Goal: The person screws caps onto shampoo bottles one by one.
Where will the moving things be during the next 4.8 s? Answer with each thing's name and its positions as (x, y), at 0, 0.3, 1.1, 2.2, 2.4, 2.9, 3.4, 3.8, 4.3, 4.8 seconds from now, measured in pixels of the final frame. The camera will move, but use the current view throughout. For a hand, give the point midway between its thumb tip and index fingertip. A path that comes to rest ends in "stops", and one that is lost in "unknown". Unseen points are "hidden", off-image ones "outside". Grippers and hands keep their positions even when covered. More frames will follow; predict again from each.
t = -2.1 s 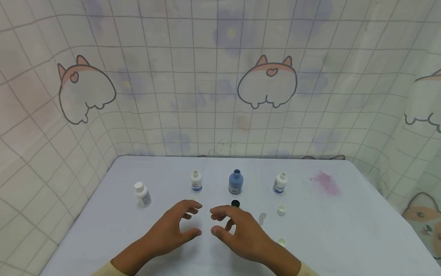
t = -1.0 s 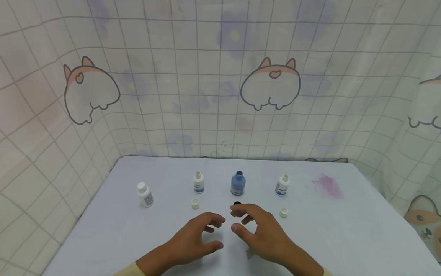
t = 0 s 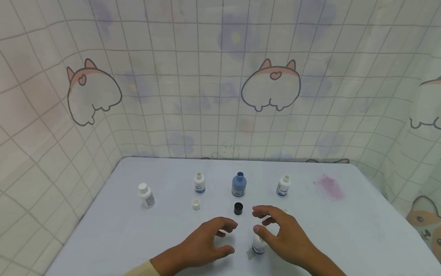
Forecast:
white screw cap: (284, 247) (284, 247) (284, 247) (284, 247) (284, 247) (284, 247) (284, 247) (284, 247) (287, 241) (288, 233)
left hand: (235, 233) (239, 234) (247, 234) (255, 236) (257, 236) stops
right hand: (250, 215) (257, 216) (270, 221) (276, 234) (277, 237) (278, 241) (279, 243) (280, 245) (282, 238) (282, 230)

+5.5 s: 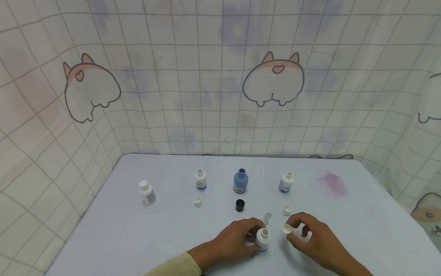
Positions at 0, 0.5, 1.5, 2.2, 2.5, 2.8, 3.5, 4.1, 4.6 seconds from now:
white screw cap: (287, 228) (284, 227) (275, 227) (269, 229) stops
right hand: (284, 228) (280, 225) (275, 225) (266, 226) (264, 225) (262, 227) (262, 227) (261, 227) (264, 226)

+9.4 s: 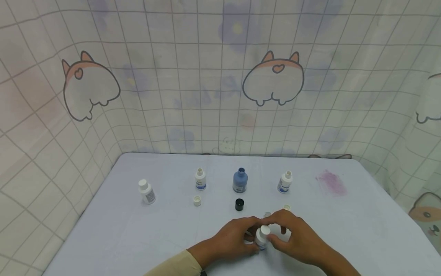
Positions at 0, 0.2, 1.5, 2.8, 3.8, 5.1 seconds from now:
small white bottle with blue label: (263, 238) (262, 239) (262, 239) (262, 239) (262, 238) (252, 230)
white screw cap: (265, 230) (265, 230) (265, 229) (265, 230) (265, 230) (255, 222)
left hand: (261, 233) (261, 234) (261, 234) (261, 234) (261, 234) (251, 228)

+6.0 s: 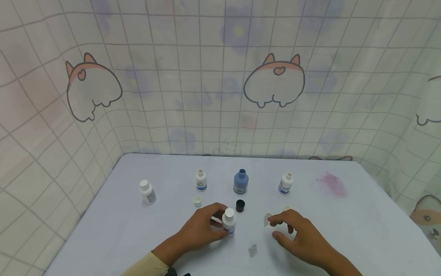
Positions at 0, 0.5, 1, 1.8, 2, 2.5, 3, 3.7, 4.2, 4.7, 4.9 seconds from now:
small white bottle with blue label: (229, 222) (220, 219) (210, 217) (198, 214) (194, 213) (183, 211) (175, 210) (163, 209) (154, 209) (148, 208) (145, 206)
white screw cap: (229, 213) (219, 210) (210, 208) (196, 204) (192, 204) (181, 202) (172, 201) (159, 201) (150, 201) (143, 199) (140, 198)

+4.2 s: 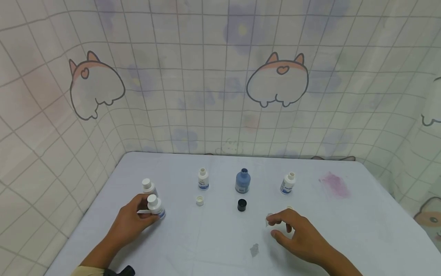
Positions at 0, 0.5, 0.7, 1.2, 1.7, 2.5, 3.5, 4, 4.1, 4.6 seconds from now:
small white bottle with blue label: (156, 208) (150, 207) (147, 205) (145, 204) stops
white screw cap: (152, 199) (145, 197) (142, 197) (140, 195) stops
left hand: (159, 204) (152, 203) (150, 202) (147, 201) (146, 200) (150, 186) (177, 182) (191, 179) (192, 178) (196, 175)
right hand: (267, 224) (267, 223) (267, 223) (267, 223) (268, 223) (266, 222) (248, 215) (238, 213) (236, 213) (225, 209)

